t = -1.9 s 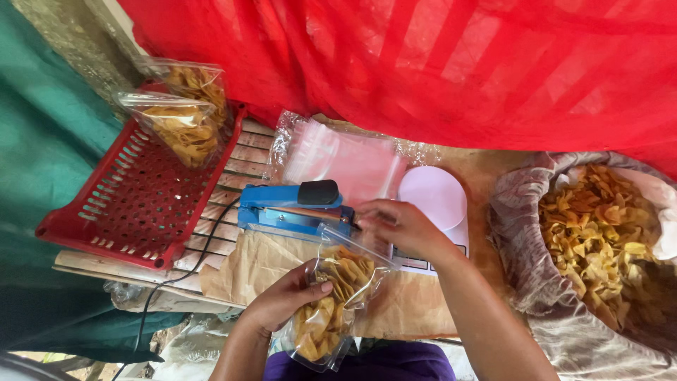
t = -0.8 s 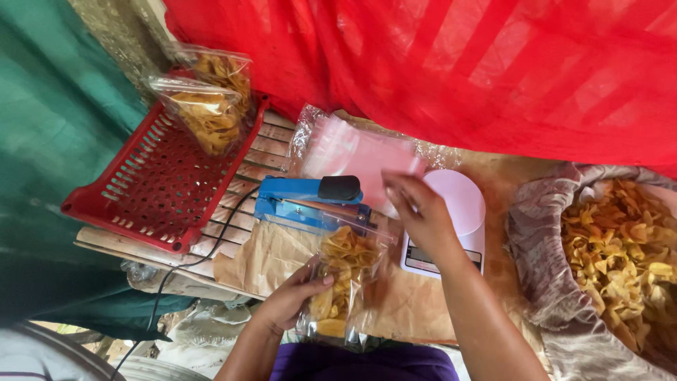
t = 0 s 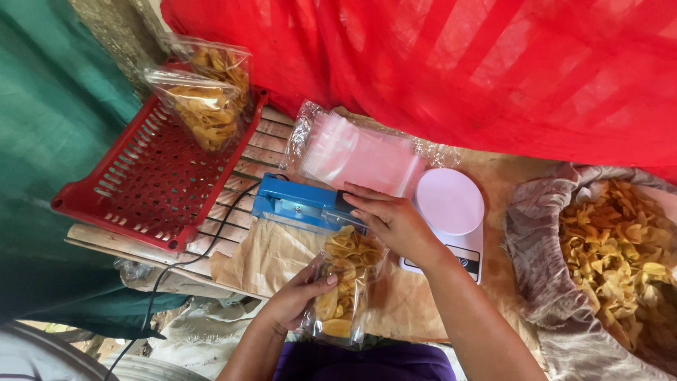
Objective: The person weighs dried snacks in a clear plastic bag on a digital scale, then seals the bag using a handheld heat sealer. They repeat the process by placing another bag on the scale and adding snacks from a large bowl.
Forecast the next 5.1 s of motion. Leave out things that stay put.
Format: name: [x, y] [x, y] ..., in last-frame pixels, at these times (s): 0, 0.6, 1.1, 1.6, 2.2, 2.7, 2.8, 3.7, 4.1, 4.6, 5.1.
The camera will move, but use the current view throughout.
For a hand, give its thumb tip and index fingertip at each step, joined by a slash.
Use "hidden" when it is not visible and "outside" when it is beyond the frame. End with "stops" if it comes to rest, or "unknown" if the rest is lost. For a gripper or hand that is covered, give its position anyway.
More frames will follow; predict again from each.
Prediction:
clear bag filled with chips: [345, 278] [344, 278] [345, 279] [343, 278] [369, 300] [381, 302] [378, 299] [486, 214] [484, 236] [158, 112] [105, 70]
left hand: [334, 278]/[334, 255] [333, 280]/[333, 254] [333, 281]/[331, 256] [332, 280]/[330, 255] [355, 312]/[359, 266] [364, 319]/[369, 271] [361, 314]/[365, 267] [481, 257]/[431, 184] [486, 280]/[470, 197] [183, 150]/[144, 95] [126, 105]/[96, 75]
right hand: [355, 215]/[343, 195] [353, 216]/[341, 196] [353, 215]/[342, 196] [353, 214]/[342, 194] [367, 193]/[364, 161] [395, 235]/[391, 236] [401, 241]/[395, 238] [494, 219]/[495, 189] [538, 229]/[505, 200] [472, 200]/[473, 173] [483, 213]/[478, 197]

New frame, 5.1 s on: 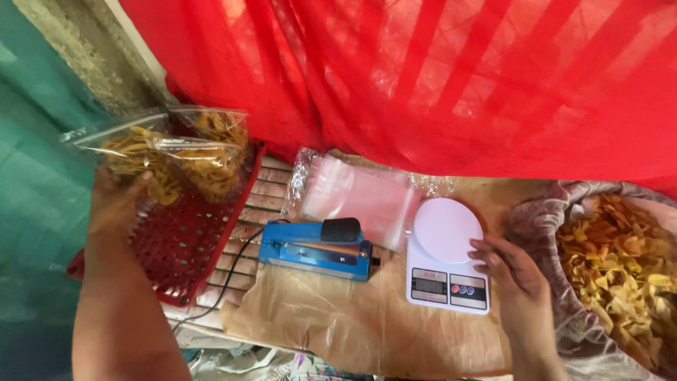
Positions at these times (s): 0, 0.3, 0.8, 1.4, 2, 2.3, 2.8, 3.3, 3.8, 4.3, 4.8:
clear bag filled with chips: [135, 153] [161, 130] [181, 132] stops
clear plastic zip bag: hidden hidden hidden [368, 207] [395, 195] [402, 215] [419, 238] [423, 250] [425, 245] [460, 236] [501, 256]
left hand: [147, 176]/[121, 152] [168, 165]/[154, 138] [147, 154]/[107, 131] [433, 294]/[429, 263] [422, 230]/[422, 219] [428, 231]/[426, 231] [471, 267]/[459, 264] [474, 265]/[465, 265] [454, 249]/[445, 260] [485, 258]/[471, 264] [445, 250]/[446, 239]
right hand: [492, 257]/[486, 240] [504, 276]/[496, 261] [422, 237]/[436, 214] [417, 201]/[421, 200] [441, 209]/[437, 204] [422, 254]/[425, 222] [467, 272]/[459, 249] [477, 266]/[474, 257] [467, 230]/[466, 220] [477, 293]/[494, 245] [546, 285]/[590, 256]

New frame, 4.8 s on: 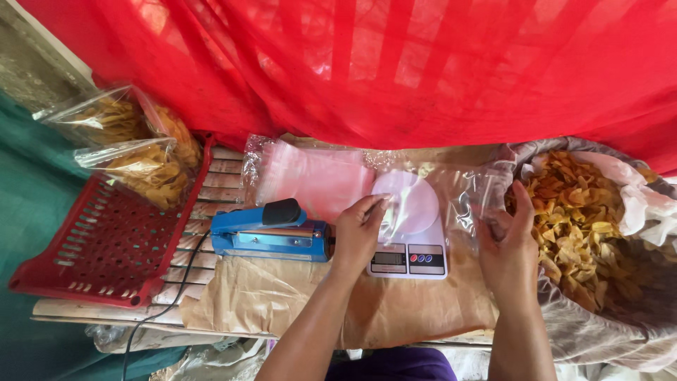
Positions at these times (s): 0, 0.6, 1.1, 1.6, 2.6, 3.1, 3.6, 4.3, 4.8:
clear plastic zip bag: [439, 201] [401, 199] [398, 196] [398, 191] [395, 194] [416, 201] [401, 189] [433, 182] [439, 173]
left hand: [387, 203]/[389, 193] [401, 210]/[410, 212] [403, 213]/[402, 201] [402, 209]/[400, 204] [405, 210]/[407, 214] [409, 216]/[404, 212] [402, 201]/[410, 205] [374, 179]/[379, 183] [384, 175]/[379, 182]
right hand: [481, 222]/[516, 188] [402, 235]/[416, 199] [410, 227]/[416, 201] [413, 216]/[414, 197] [415, 221]/[414, 202] [439, 210]/[439, 199] [416, 219]/[418, 206] [487, 187]/[503, 169] [498, 179]/[513, 168]

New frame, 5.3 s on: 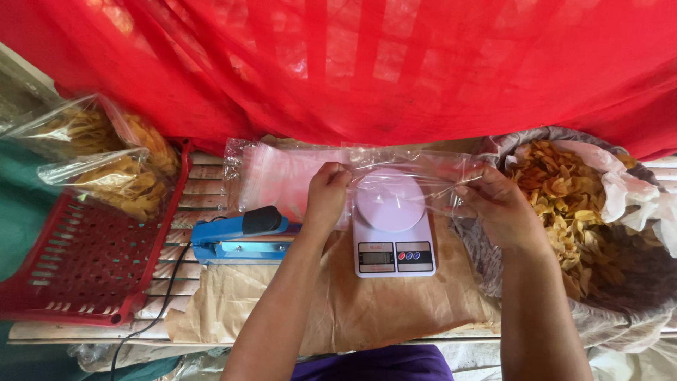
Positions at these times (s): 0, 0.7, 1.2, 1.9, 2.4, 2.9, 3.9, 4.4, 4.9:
clear plastic zip bag: [410, 184] [411, 205] [421, 208] [450, 204] [428, 196] [468, 216] [457, 206] [437, 196] [451, 208]
left hand: [348, 173]/[348, 177] [425, 232]/[444, 172] [420, 230]/[429, 178] [445, 234]/[452, 167] [435, 225]/[427, 160] [463, 249]/[473, 180] [457, 236]/[458, 170] [445, 224]/[437, 159] [449, 236]/[451, 174]
right hand: [463, 191]/[455, 172] [438, 206]/[427, 191] [558, 258]/[573, 243] [486, 196]/[483, 185] [536, 260]/[551, 252] [508, 215]/[502, 203] [508, 202]/[503, 190] [525, 258]/[538, 249] [561, 224]/[558, 217]

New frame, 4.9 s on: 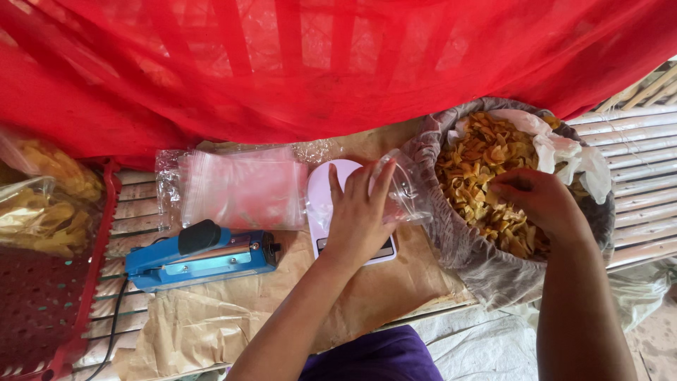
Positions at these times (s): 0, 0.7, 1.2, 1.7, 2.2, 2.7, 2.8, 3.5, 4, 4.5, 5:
clear plastic zip bag: [395, 193] [393, 191] [391, 190] [388, 189] [388, 191] [405, 200] [412, 196] [385, 179] [400, 195] [394, 188] [395, 191]
yellow dried chip: hidden hidden hidden hidden hidden [459, 180] [436, 183] hidden hidden hidden hidden
left hand: [398, 220]/[388, 160] [400, 217]/[387, 155] [398, 216]/[384, 157] [393, 218]/[380, 158] [392, 220]/[378, 161] [403, 227]/[402, 167] [408, 229]/[407, 165] [401, 207]/[377, 146] [399, 221]/[397, 162] [401, 215]/[385, 156] [402, 220]/[388, 160]
right hand: [497, 190]/[494, 184] [470, 200]/[479, 192] [463, 212]/[455, 194] [471, 206]/[468, 189] [489, 191]/[489, 177] [469, 185]/[467, 175] [449, 190]/[446, 176] [455, 213]/[456, 194] [473, 185]/[466, 173] [469, 214]/[460, 200] [486, 181]/[483, 174]

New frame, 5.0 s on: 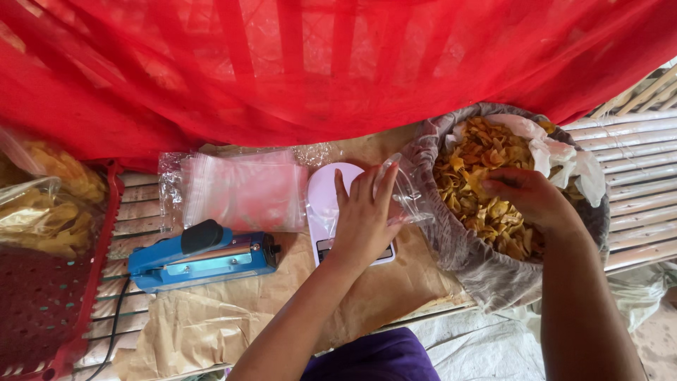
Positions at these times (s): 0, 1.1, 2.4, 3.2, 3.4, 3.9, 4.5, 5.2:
clear plastic zip bag: [398, 194] [377, 180] [415, 196] [391, 191] stops
left hand: [404, 222]/[391, 163] [390, 207]/[364, 148] [413, 224]/[409, 167] [402, 216]/[382, 159] [402, 216]/[382, 161] [401, 218]/[384, 163] [403, 219]/[391, 162] [402, 217]/[385, 158]
right hand: [487, 185]/[484, 178] [460, 210]/[448, 186] [461, 183]/[455, 172] [486, 176]/[474, 162] [465, 185]/[460, 171] [458, 184]/[453, 169] [447, 172]/[443, 165] [458, 156]/[454, 148]

